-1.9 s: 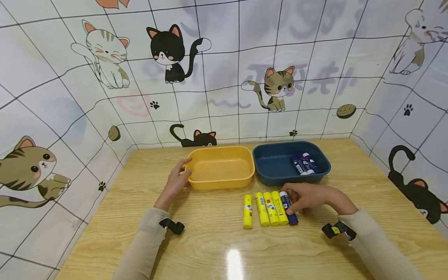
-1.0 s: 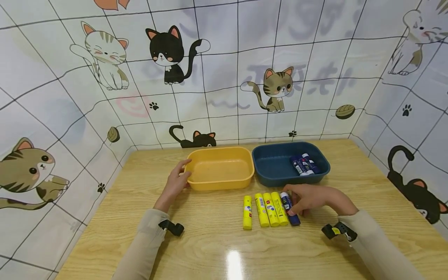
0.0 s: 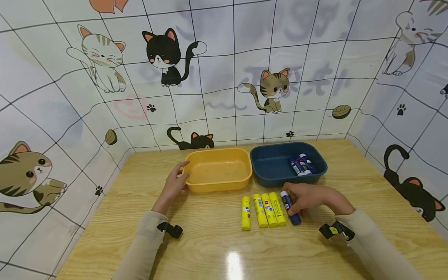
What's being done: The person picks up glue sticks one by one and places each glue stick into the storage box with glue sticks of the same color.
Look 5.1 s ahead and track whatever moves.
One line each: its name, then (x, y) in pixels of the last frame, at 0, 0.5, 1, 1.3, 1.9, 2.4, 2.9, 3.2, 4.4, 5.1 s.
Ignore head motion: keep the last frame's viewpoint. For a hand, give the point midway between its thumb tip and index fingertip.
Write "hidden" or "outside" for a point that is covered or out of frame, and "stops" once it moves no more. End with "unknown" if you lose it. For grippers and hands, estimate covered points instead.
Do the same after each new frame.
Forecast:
blue glue stick with white end: (290, 208) (291, 207) (291, 206) (290, 204) (290, 202) (291, 203) (292, 204) (293, 204) (297, 197) (296, 189)
right hand: (288, 205) (288, 205) (287, 204) (287, 202) (287, 199) (288, 200) (288, 200) (289, 199) (295, 193) (296, 184)

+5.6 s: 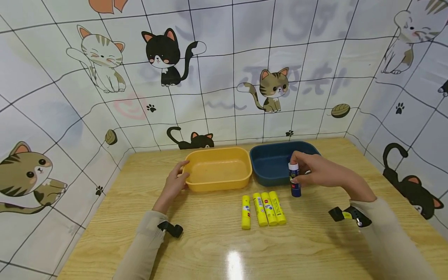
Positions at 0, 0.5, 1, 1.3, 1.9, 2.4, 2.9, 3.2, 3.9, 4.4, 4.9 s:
blue glue stick with white end: (295, 180) (293, 166) (292, 161) (290, 158) (288, 157) (290, 160) (290, 162) stops
right hand: (295, 175) (295, 163) (293, 157) (291, 155) (288, 152) (290, 154) (290, 155) (289, 154) (287, 155) stops

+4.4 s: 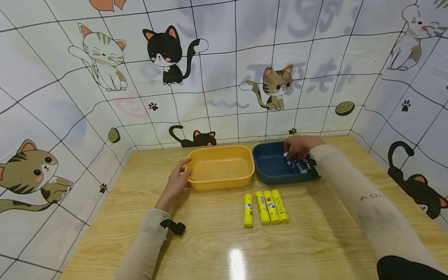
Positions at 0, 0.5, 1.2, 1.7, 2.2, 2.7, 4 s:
right hand: (288, 156) (289, 157) (290, 157) (287, 177) (284, 188) (284, 192) (281, 201)

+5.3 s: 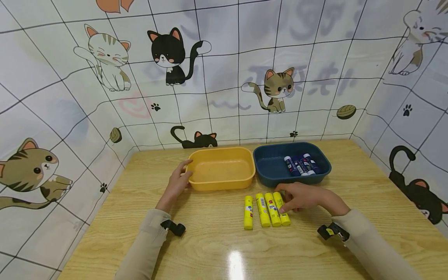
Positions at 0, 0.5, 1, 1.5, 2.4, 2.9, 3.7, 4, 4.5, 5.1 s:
yellow glue stick: (281, 208) (282, 207) (282, 207) (283, 205) (284, 202) (284, 202) (283, 201) (283, 199) (282, 193) (273, 178)
right hand: (279, 204) (279, 203) (280, 203) (280, 200) (281, 195) (280, 195) (280, 193) (279, 191) (278, 186) (269, 171)

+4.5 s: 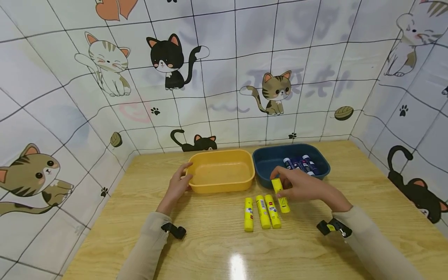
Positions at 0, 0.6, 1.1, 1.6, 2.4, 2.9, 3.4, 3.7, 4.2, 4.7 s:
yellow glue stick: (281, 195) (272, 180) (257, 166) (247, 159) (243, 160) (242, 166) (242, 168) (242, 170) (243, 172) (244, 173)
right hand: (276, 188) (268, 173) (253, 160) (244, 153) (241, 153) (241, 159) (241, 160) (241, 162) stops

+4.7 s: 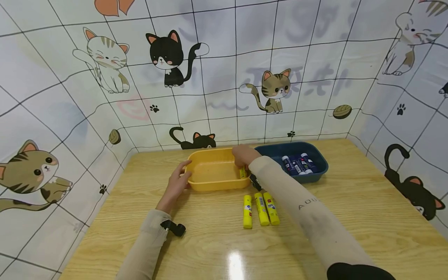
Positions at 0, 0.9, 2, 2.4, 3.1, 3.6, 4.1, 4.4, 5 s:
right hand: (239, 163) (246, 161) (271, 200) (272, 200) (271, 203) stops

